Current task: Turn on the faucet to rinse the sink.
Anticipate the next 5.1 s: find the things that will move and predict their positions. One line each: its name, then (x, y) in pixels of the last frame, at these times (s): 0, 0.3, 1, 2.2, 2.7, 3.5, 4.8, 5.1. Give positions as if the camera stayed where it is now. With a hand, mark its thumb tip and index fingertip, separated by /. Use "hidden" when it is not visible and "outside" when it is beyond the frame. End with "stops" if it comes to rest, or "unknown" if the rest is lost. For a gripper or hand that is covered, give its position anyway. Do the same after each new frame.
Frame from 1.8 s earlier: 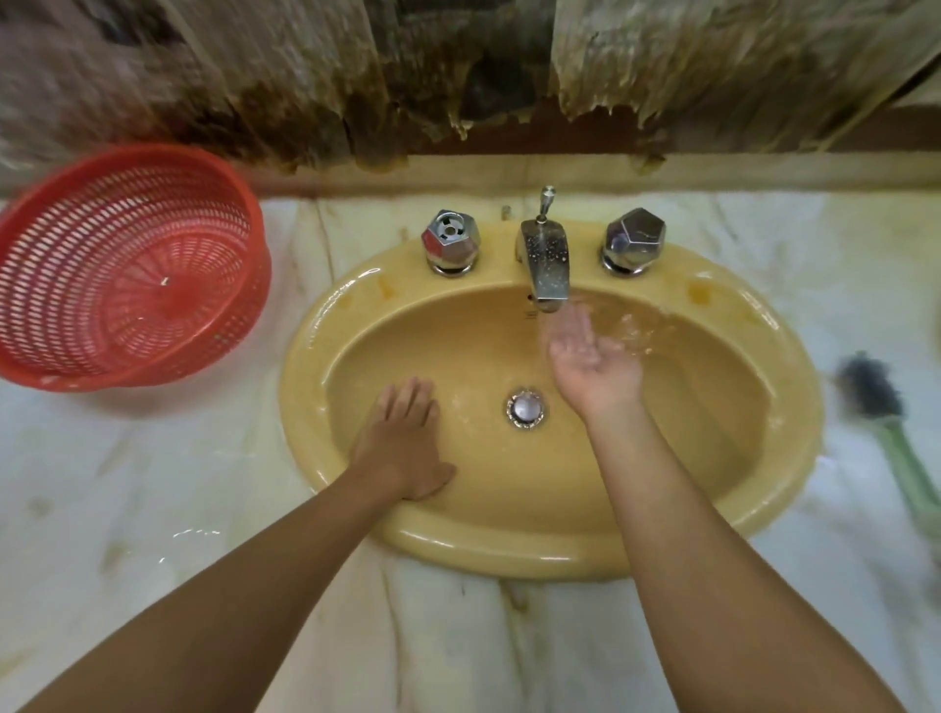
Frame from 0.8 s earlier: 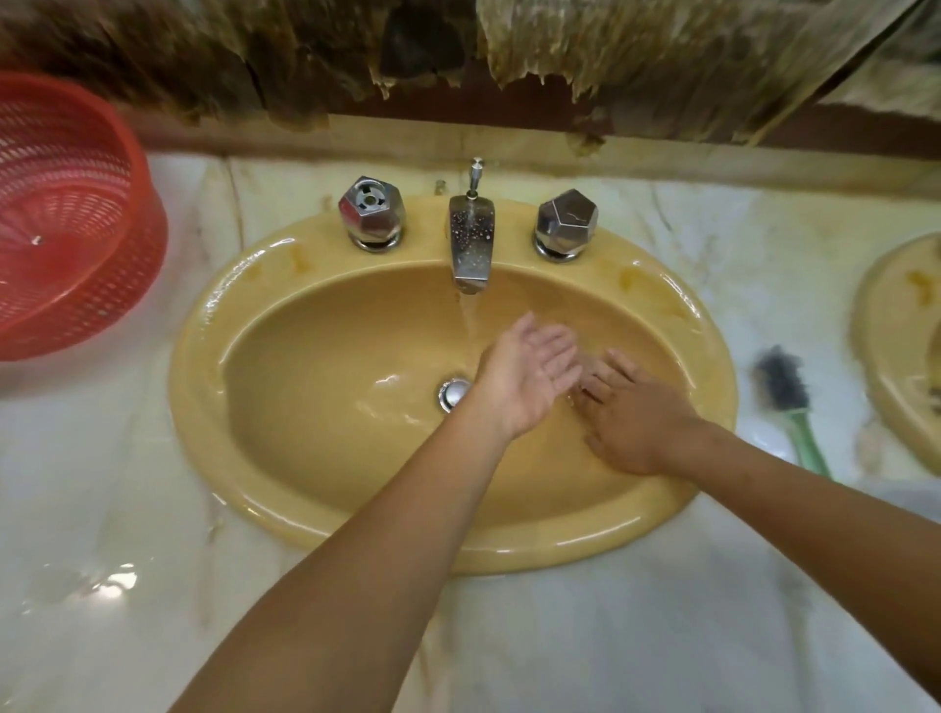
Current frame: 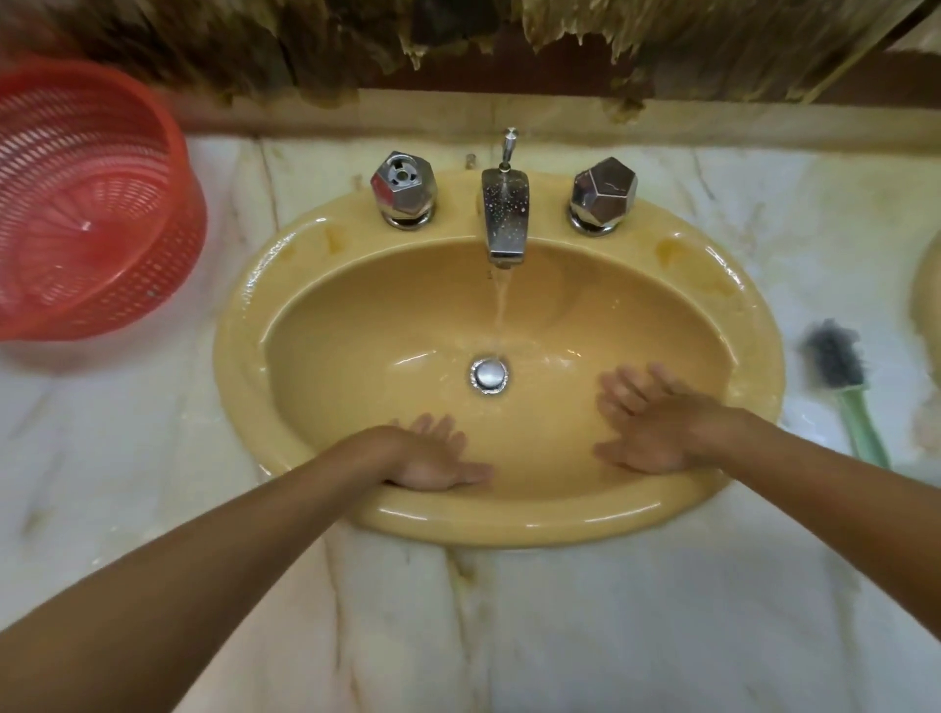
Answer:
left hand: (485, 470)/(458, 434) (423, 442)/(408, 385) (389, 381)/(396, 315) (372, 307)/(381, 223) (340, 276)/(290, 204) (349, 261)/(336, 206) (423, 207)/(382, 185) (427, 168)/(428, 176)
right hand: (584, 450)/(592, 402) (464, 428)/(470, 447) (491, 272)/(444, 290) (465, 272)/(425, 254) (472, 270)/(433, 260) (503, 292)/(477, 270) (372, 86)/(368, 136) (536, 148)/(507, 169)

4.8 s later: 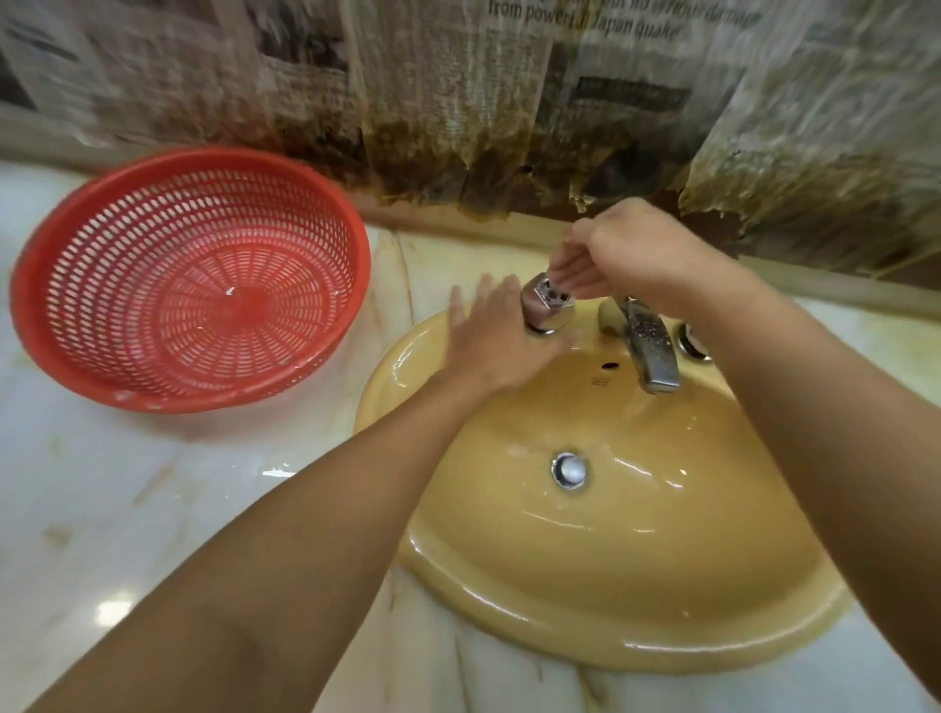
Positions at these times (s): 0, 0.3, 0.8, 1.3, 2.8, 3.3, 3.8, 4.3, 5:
left hand: (579, 326)/(515, 291) (579, 291)/(567, 294) (514, 359)/(506, 302) (489, 365)/(488, 313) (451, 533)/(418, 507) (487, 620)/(436, 542) (446, 508)/(427, 515) (517, 611)/(476, 550) (592, 631)/(563, 598)
right hand: (575, 233)/(556, 268) (700, 300)/(667, 310) (569, 396)/(565, 384) (575, 329)/(548, 342) (624, 406)/(599, 391) (551, 461)/(522, 489) (603, 433)/(597, 419) (643, 395)/(613, 380) (687, 600)/(686, 627)

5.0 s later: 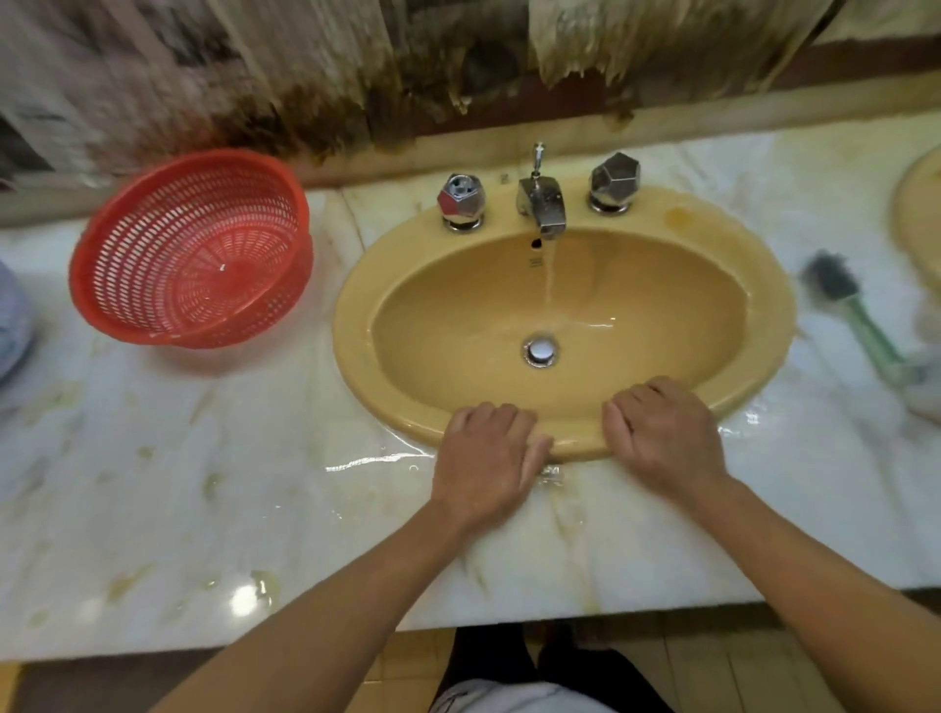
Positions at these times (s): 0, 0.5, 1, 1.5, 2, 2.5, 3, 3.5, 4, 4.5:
left hand: (538, 431)/(521, 423) (499, 394)/(488, 424) (514, 276)/(549, 265) (548, 251)/(587, 261) (591, 434)/(601, 412) (584, 419)/(574, 427) (519, 287)/(560, 277) (516, 292)/(538, 268) (705, 238)/(736, 247) (523, 299)/(554, 286)
right hand: (614, 393)/(626, 420) (687, 385)/(676, 399) (674, 391)/(743, 363) (668, 390)/(734, 360) (675, 393)/(725, 363) (636, 404)/(686, 379) (735, 276)/(777, 244) (738, 271)/(772, 235) (736, 276)/(765, 238) (696, 256)/(711, 208)

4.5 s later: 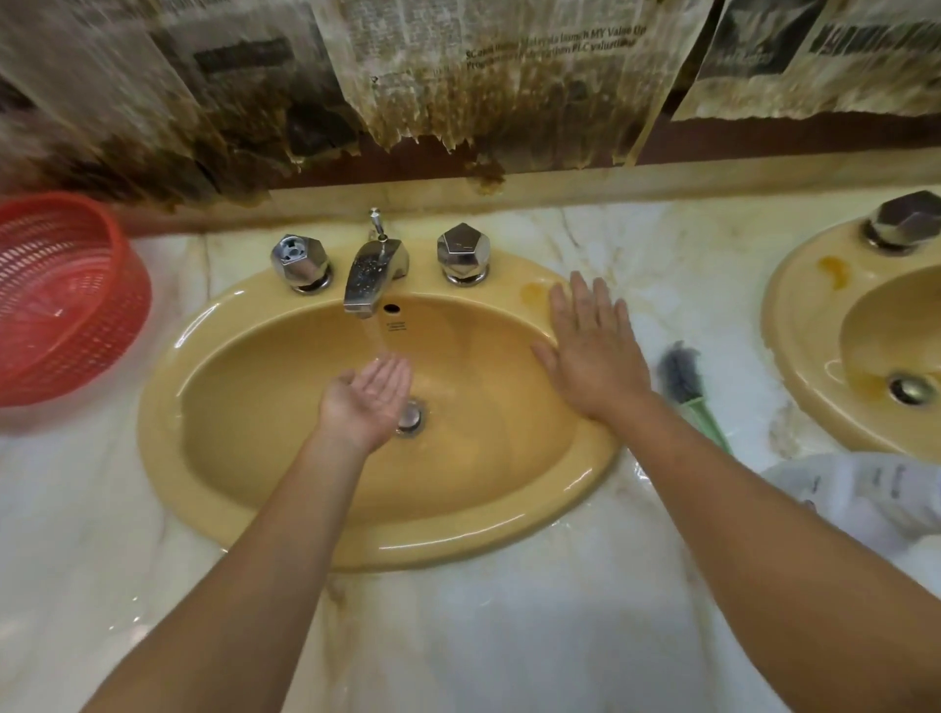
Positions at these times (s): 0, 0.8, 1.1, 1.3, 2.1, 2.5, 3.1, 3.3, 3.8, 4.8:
left hand: (357, 372)/(394, 359) (431, 320)/(469, 322) (344, 350)/(378, 329) (429, 312)/(465, 307) (366, 356)/(397, 333) (556, 360)/(576, 370) (301, 365)/(293, 298) (276, 350)/(283, 288) (288, 335)/(276, 279) (294, 334)/(281, 274)
right hand: (542, 338)/(565, 287) (536, 329)/(560, 287) (486, 304)/(501, 257) (557, 347)/(589, 312) (588, 392)/(607, 359) (551, 343)/(591, 298) (494, 318)/(520, 259) (465, 357)/(468, 310) (380, 328)/(371, 329) (352, 267)/(397, 237)

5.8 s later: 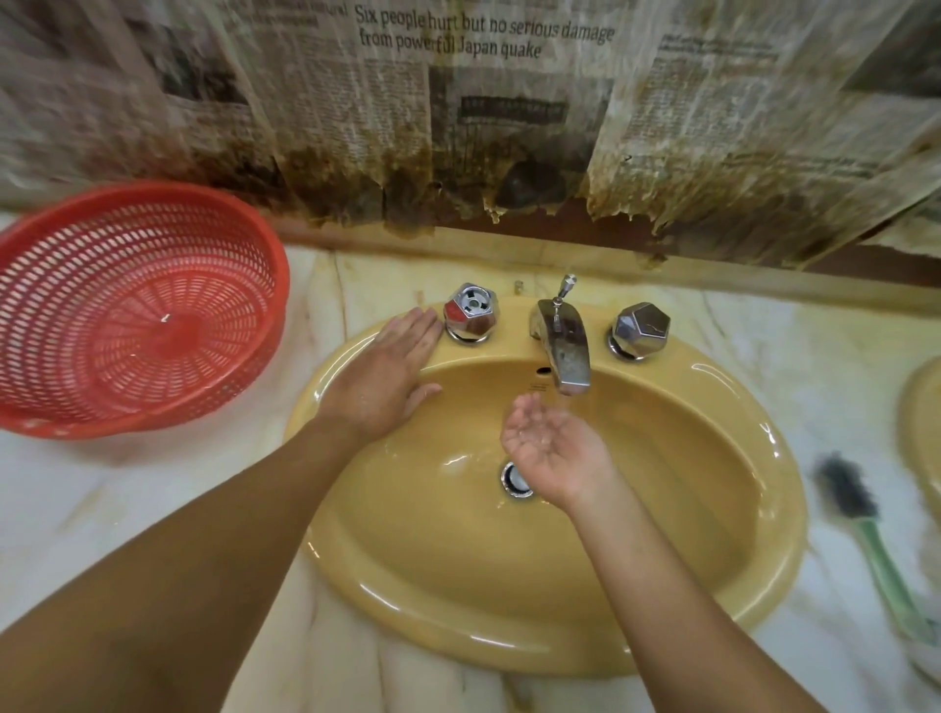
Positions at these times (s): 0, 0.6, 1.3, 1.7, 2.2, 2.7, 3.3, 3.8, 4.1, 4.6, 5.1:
left hand: (441, 382)/(435, 316) (494, 293)/(495, 290) (478, 291)/(482, 286) (500, 300)/(497, 299) (497, 340)/(452, 286) (454, 402)/(469, 351) (534, 405)/(551, 361) (480, 400)/(517, 345) (479, 401)/(514, 347) (487, 402)/(511, 356) (561, 398)/(564, 404)
right hand: (531, 411)/(523, 400) (487, 226)/(476, 265) (554, 409)/(546, 396) (511, 261)/(478, 264) (600, 278)/(566, 301) (558, 386)/(546, 385) (652, 294)/(637, 319) (650, 368)/(668, 340) (555, 396)/(541, 391) (590, 398)/(564, 393) (661, 414)/(641, 414)

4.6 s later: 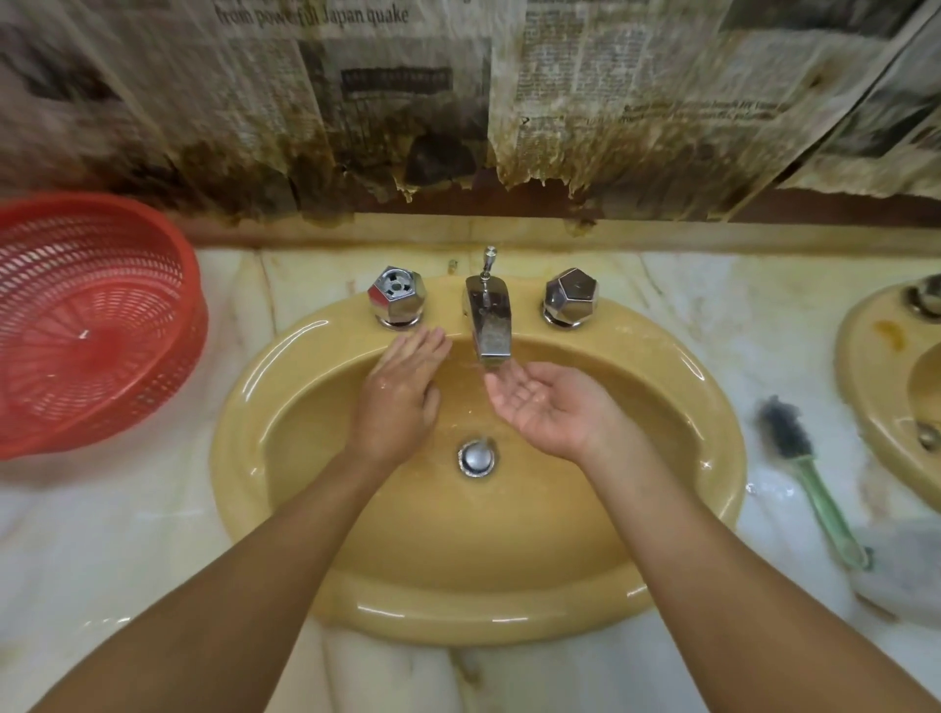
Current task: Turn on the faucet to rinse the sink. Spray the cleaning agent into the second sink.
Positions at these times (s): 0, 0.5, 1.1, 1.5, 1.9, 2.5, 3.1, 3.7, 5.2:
left hand: (424, 385)/(443, 336) (495, 373)/(496, 379) (329, 393)/(350, 325) (334, 388)/(352, 327) (334, 387)/(354, 327) (331, 389)/(350, 323) (415, 515)/(438, 472) (397, 540)/(421, 541) (891, 510)/(805, 485)
right hand: (522, 370)/(494, 367) (594, 379)/(573, 381) (464, 382)/(429, 396) (555, 299)/(562, 251) (545, 281)/(586, 278) (546, 385)/(575, 327) (549, 529)/(526, 506) (542, 550)/(519, 543) outside

